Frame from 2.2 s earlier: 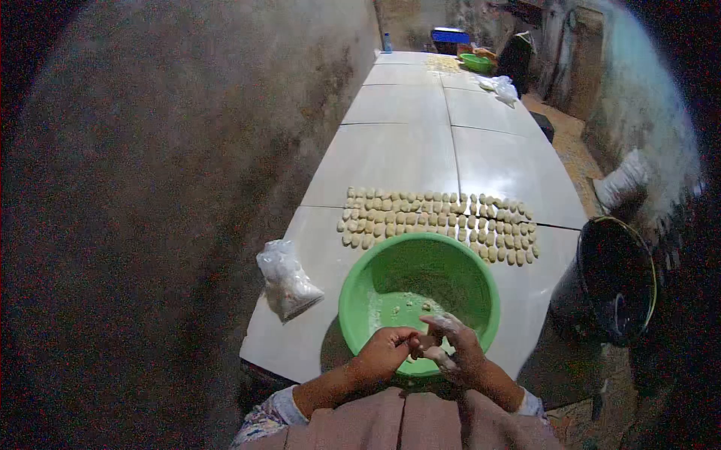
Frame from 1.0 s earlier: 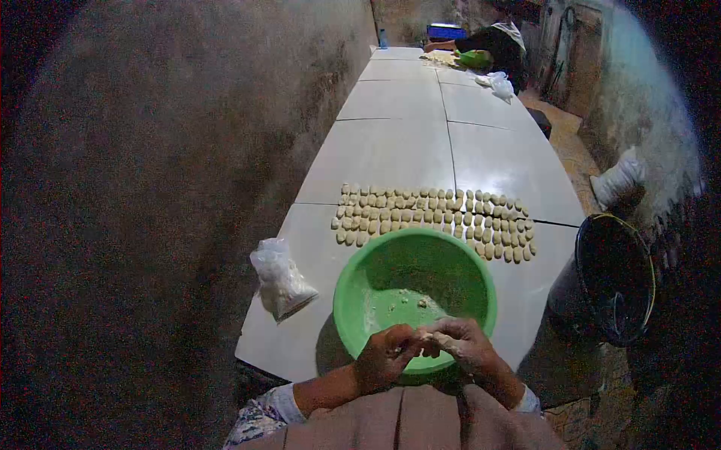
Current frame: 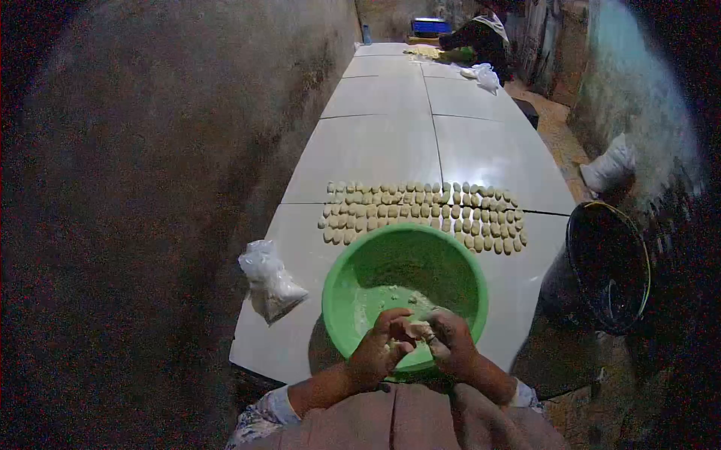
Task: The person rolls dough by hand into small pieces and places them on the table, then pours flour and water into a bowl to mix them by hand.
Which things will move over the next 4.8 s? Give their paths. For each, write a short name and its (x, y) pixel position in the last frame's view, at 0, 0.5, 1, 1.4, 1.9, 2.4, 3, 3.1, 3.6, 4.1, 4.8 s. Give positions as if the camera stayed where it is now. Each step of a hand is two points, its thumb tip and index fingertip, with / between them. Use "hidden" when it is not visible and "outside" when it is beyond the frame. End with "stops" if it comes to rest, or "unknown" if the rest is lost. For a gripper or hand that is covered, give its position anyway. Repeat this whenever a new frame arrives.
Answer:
small dough piece: (418, 330) (409, 337) (417, 343) (389, 316) (415, 336) (401, 341) (403, 330) (396, 322) (389, 321) (382, 328) (404, 336)
left hand: (413, 337)/(410, 319) (408, 325)/(410, 326) (413, 337)/(408, 351) (383, 313)/(387, 325) (418, 334)/(424, 339) (402, 343)/(402, 338) (384, 303)/(420, 304) (372, 290)/(414, 297) (385, 292)/(393, 283) (375, 287)/(395, 281) (360, 301)/(410, 288)
right hand: (422, 335)/(419, 320) (414, 340)/(412, 315) (414, 352)/(416, 335) (427, 330)/(424, 314) (408, 350)/(412, 328) (437, 315)/(432, 316) (409, 343)/(405, 310) (399, 352)/(390, 320) (420, 330)/(414, 317) (415, 330)/(414, 318) (410, 342)/(408, 332)

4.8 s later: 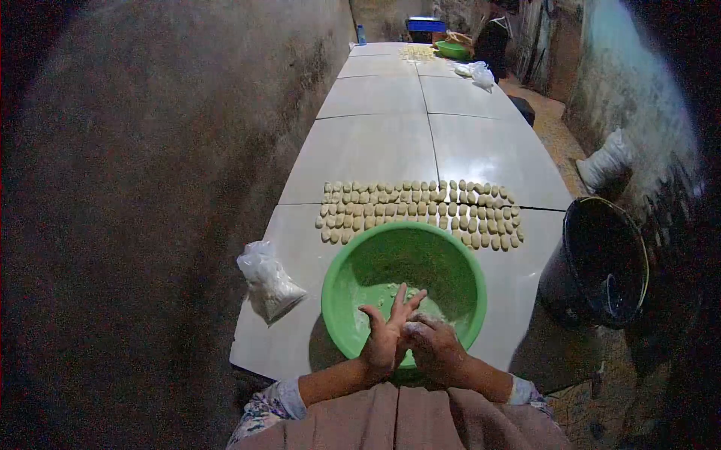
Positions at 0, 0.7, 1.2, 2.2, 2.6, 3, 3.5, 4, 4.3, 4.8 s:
small dough piece: (403, 333) (414, 333) (419, 323) (418, 336) (409, 322) (419, 324) (403, 319) (417, 331) (421, 327) (422, 325)
left hand: (358, 299)/(408, 286) (417, 329)/(420, 345) (416, 325)/(424, 336) (417, 331)/(416, 342) (410, 316)/(417, 329) (415, 326)/(427, 313) (409, 316)/(408, 330) (425, 335)/(406, 290) (420, 330)/(425, 330) (423, 335)/(424, 343)
right hand: (409, 339)/(406, 329) (415, 333)/(412, 317) (426, 320)/(420, 305) (418, 337)/(417, 332) (418, 339)/(419, 317) (427, 326)/(430, 315) (434, 327)/(423, 305) (419, 326)/(415, 323) (423, 321)/(417, 322) (421, 321)/(416, 332)

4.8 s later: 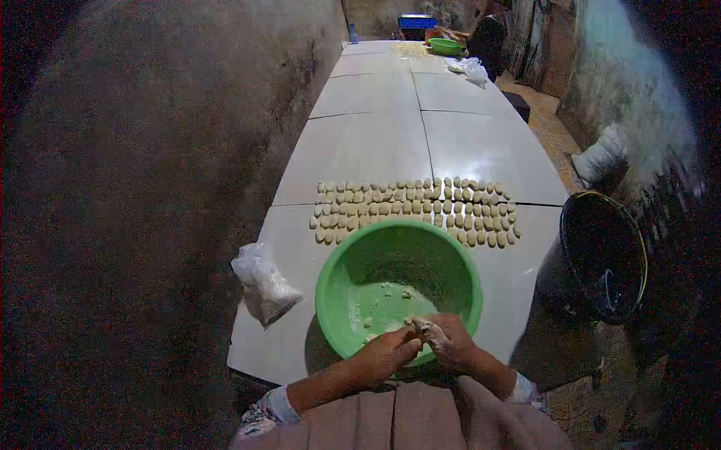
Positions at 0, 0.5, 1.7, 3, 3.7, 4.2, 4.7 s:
small dough piece: (418, 325) (416, 328) (415, 331) (300, 221) (310, 233) stops
left hand: (419, 336)/(421, 344) (415, 329)/(417, 337) (416, 330)/(418, 335) (297, 221)/(295, 219) (307, 228)/(295, 223) (395, 243)/(381, 212) (393, 247)/(379, 214)
right hand: (417, 322)/(412, 332) (414, 325)/(411, 335) (411, 331)/(416, 329) (413, 335)/(415, 326) (414, 338)/(419, 326) (424, 332)/(429, 320) (421, 325)/(429, 314)

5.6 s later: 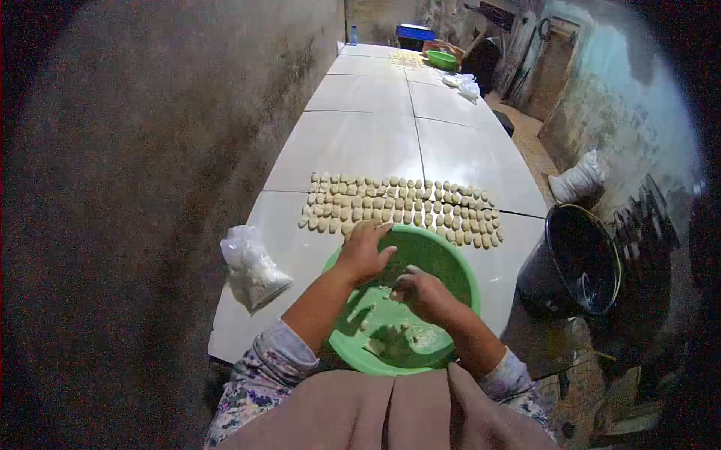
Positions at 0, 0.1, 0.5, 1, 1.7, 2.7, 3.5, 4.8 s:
green plastic bowl: (400, 299) (408, 298) (438, 279) stops
small dough piece: (397, 292) (401, 287) (403, 277) (405, 262) (402, 261) (417, 258) (411, 258) (406, 259)
left hand: (391, 246)/(388, 222) (394, 240)/(391, 220) (395, 250)/(396, 244) (401, 253)/(404, 261) (406, 257)/(408, 265) (402, 285)/(404, 281) (405, 255)/(409, 255) (407, 259)/(411, 257)
right hand: (400, 294)/(401, 289) (401, 285)/(400, 281) (410, 286)/(403, 275) (415, 273)/(408, 260) (412, 270)/(404, 255) (419, 257)/(419, 248) (412, 257)/(410, 250) (414, 273)/(415, 259)

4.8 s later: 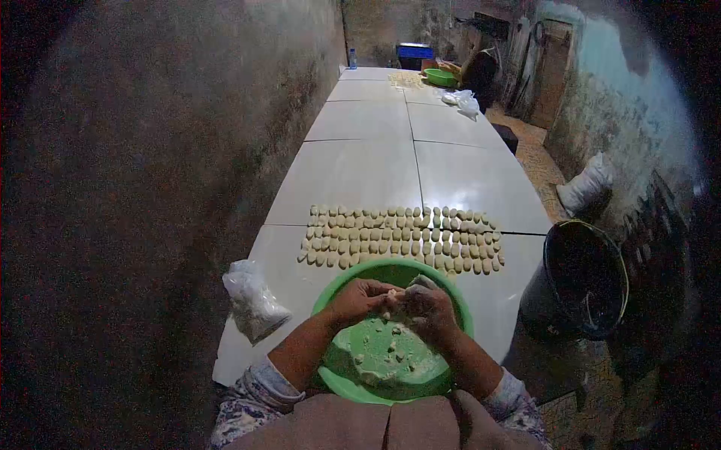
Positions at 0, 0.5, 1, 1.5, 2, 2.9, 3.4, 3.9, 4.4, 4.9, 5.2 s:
small dough piece: (394, 295) (393, 293) (399, 296) (402, 298) (391, 322) (393, 336) (395, 328) (402, 328) (405, 327) (411, 331) (411, 328)
left hand: (395, 295)/(400, 291) (392, 287)/(399, 296) (393, 289)/(394, 302) (393, 293)/(402, 300) (370, 281)/(402, 283) (390, 309)/(381, 292) (393, 322)/(411, 314) (400, 321)/(412, 324) (404, 327)/(412, 334) (401, 326)/(408, 348) (407, 322)/(411, 340)
right hand: (402, 309)/(402, 295) (395, 307)/(398, 289) (400, 299)/(401, 277) (403, 296)/(404, 293) (385, 326)/(387, 317) (392, 341)/(391, 327) (400, 329)/(403, 319) (405, 333)/(403, 310) (412, 326)/(410, 317) (411, 325)/(407, 331) (413, 320)/(415, 328)

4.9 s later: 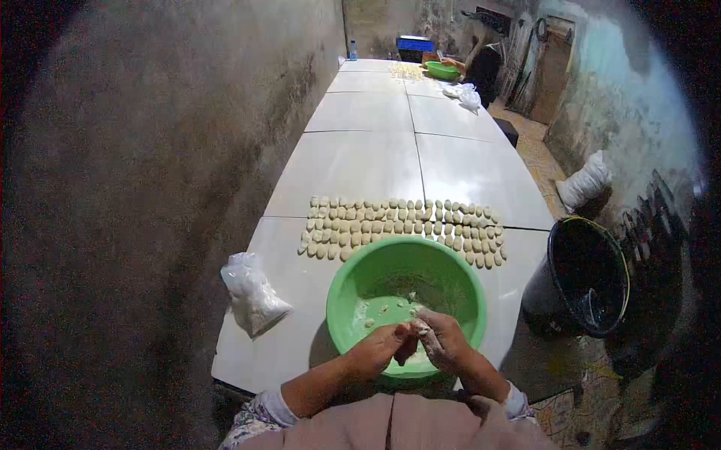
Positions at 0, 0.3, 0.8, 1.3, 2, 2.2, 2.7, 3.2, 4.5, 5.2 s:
green plastic bowl: (406, 308) (406, 308) (406, 308) (406, 308) (406, 308) (406, 308) (406, 308) (406, 308) (412, 326) (415, 329)
small dough piece: (417, 326) (416, 323) (416, 322) (414, 332) (411, 337) (409, 337) (303, 249) (301, 263) stops
left hand: (407, 321)/(413, 344) (412, 318)/(416, 335) (404, 318)/(420, 332) (410, 331)/(420, 341) (406, 339)/(412, 336) (404, 338)/(407, 332) (299, 252)/(299, 251) (296, 259)/(294, 263) (395, 286)/(390, 270) (394, 293)/(388, 274)
right hand: (417, 320)/(412, 326) (418, 316)/(420, 323) (432, 309)/(420, 306) (412, 347)/(411, 312) (412, 335)/(413, 336) (408, 340)/(412, 338) (414, 337)/(418, 315) (418, 342)/(416, 325) (402, 344)/(395, 341) (408, 314)/(398, 297)

